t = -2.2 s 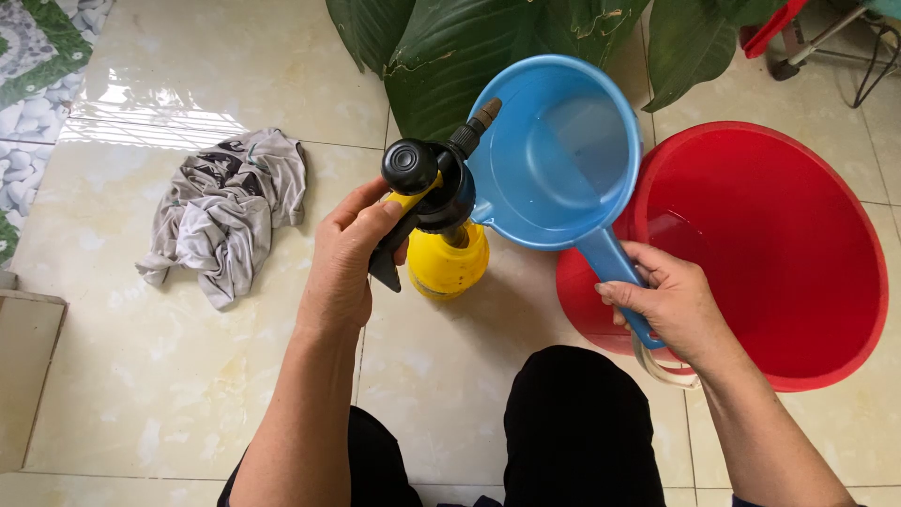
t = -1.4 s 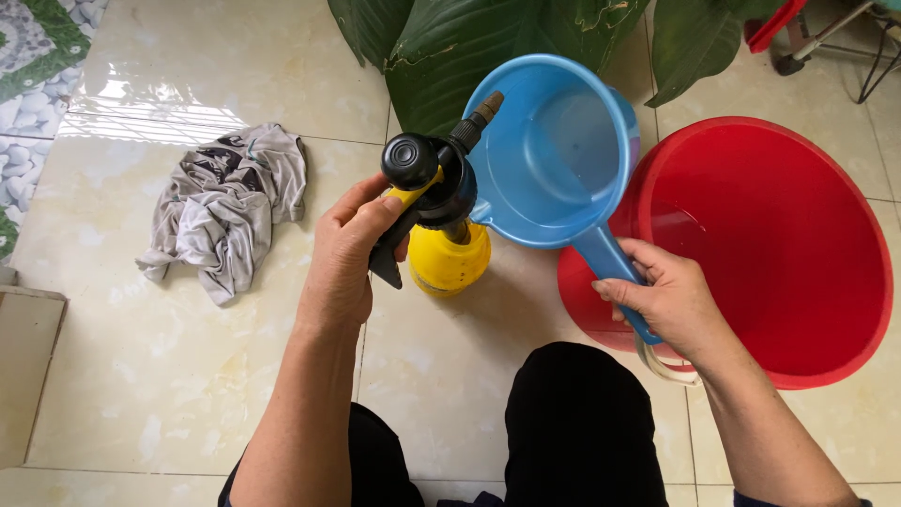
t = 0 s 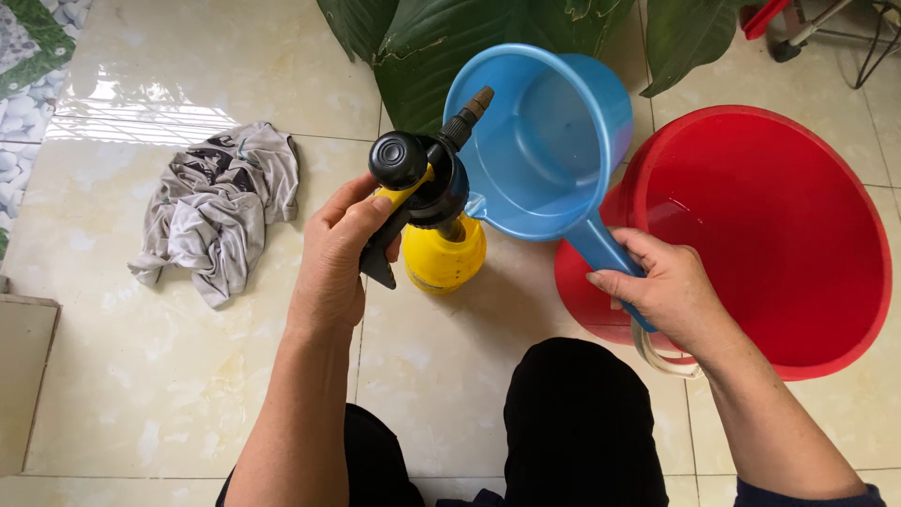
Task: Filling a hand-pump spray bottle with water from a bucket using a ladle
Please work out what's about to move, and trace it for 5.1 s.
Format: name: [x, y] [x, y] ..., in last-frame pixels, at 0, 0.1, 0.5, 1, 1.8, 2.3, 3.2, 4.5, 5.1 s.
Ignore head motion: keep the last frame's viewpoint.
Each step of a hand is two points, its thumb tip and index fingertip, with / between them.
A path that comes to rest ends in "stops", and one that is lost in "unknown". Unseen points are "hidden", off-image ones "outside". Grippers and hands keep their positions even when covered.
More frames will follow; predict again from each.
blue plastic ladle: [539, 152] [540, 153] [535, 152] [526, 152] [513, 150] [649, 139] [808, 198] [753, 239] [747, 236]
black and yellow pump sprayer head: [420, 180] [420, 180] [420, 180] [418, 181] [418, 182] [417, 188] [450, 202] [440, 183] [420, 173]
left hand: [385, 205]/[391, 170] [385, 204]/[391, 170] [382, 204]/[391, 170] [385, 206]/[391, 169] [384, 208]/[391, 172] [382, 211]/[401, 185] [438, 210]/[424, 197] [413, 202]/[407, 174] [380, 210]/[373, 165]
right hand: [595, 282]/[598, 247] [596, 282]/[598, 246] [593, 285]/[594, 247] [584, 285]/[583, 246] [577, 291]/[574, 251] [675, 289]/[678, 262] [845, 337]/[808, 349] [800, 305]/[787, 306] [798, 311]/[787, 304]

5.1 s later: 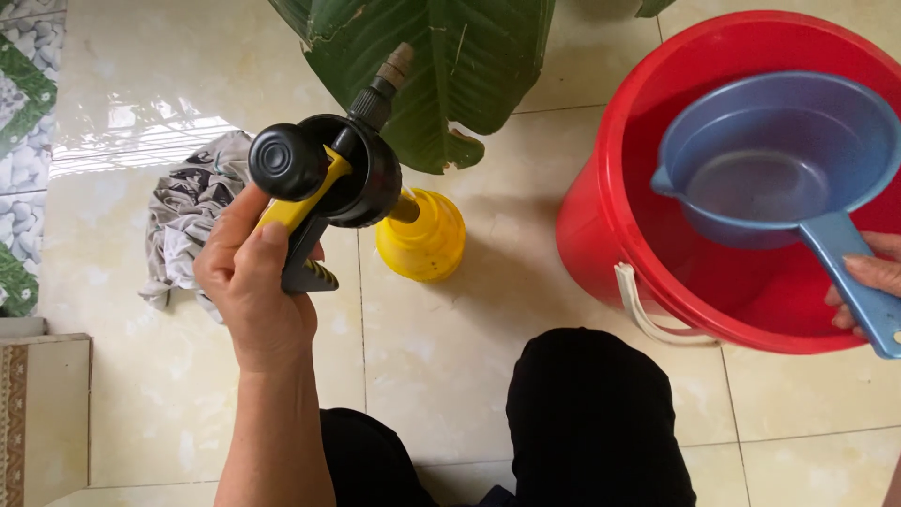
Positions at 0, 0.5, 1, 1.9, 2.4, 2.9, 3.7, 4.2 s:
blue plastic ladle: [779, 169] [776, 173] [752, 176] [746, 200] [784, 207] [877, 170] [575, 93] [497, 130]
black and yellow pump sprayer head: [324, 176] [398, 168] [397, 182] [400, 187] [396, 188] [374, 184] [346, 196] [326, 196]
left hand: [274, 229]/[271, 176] [350, 212]/[345, 155] [359, 217]/[350, 173] [361, 219]/[357, 174] [360, 217]/[354, 178] [336, 215]/[330, 179] [300, 238]/[308, 192] [278, 241]/[287, 189]
right hand: [847, 254]/[834, 245] [838, 260]/[835, 245] [783, 258]/[784, 233] [801, 257]/[791, 240] [889, 301]/[856, 273] outside [654, 308]/[658, 222] [571, 292]/[572, 223]

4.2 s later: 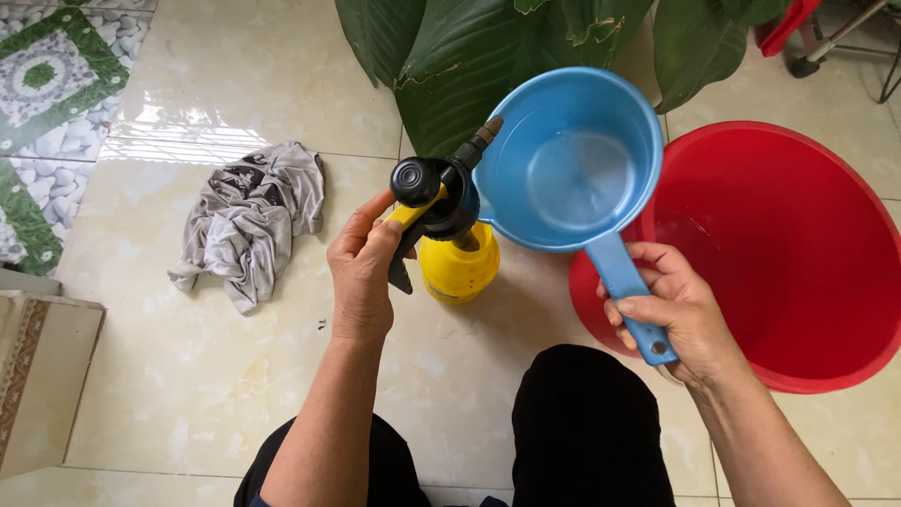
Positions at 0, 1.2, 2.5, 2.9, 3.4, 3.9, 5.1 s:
blue plastic ladle: [572, 172] [559, 170] [566, 161] [567, 162] [574, 162] [778, 132] [651, 234]
black and yellow pump sprayer head: [434, 199] [436, 197] [436, 196] [435, 196] [435, 196] [456, 202] [467, 228]
left hand: [392, 227]/[400, 189] [391, 222]/[401, 186] [395, 222]/[404, 186] [394, 224]/[404, 187] [395, 221]/[404, 187] [423, 227]/[427, 196] [462, 270]/[447, 229]
right hand: [618, 307]/[621, 254] [616, 303]/[620, 248] [625, 301]/[629, 246] [624, 303]/[627, 247] [633, 295]/[634, 243] [834, 304]/[823, 249] [663, 253]/[663, 210]

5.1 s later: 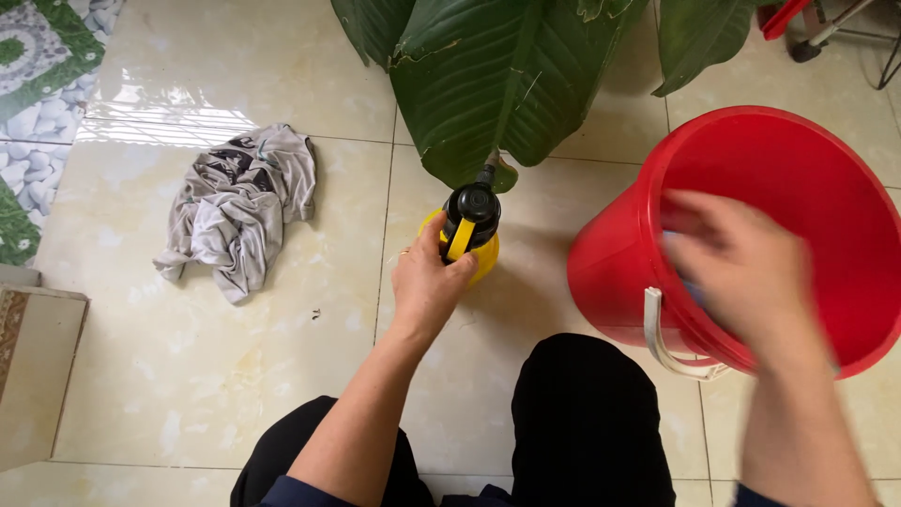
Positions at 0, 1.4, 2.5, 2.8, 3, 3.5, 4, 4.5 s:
black and yellow pump sprayer head: [470, 215] [462, 215] [460, 233] [461, 229] [460, 211] [461, 225] [465, 224] [469, 230]
left hand: [465, 258]/[448, 215] [368, 198]/[347, 170] [393, 202]/[381, 175] [378, 204]/[373, 176] [363, 193]/[366, 195] [473, 269]/[447, 206] [474, 270]/[446, 214] [484, 267]/[457, 206]
right hand: [673, 241]/[674, 197] [490, 228]/[421, 180] [419, 224]/[462, 187] [487, 236]/[441, 199] [428, 231]/[458, 148] [470, 256]/[474, 204] [445, 233]/[452, 170] [501, 219]/[441, 227]

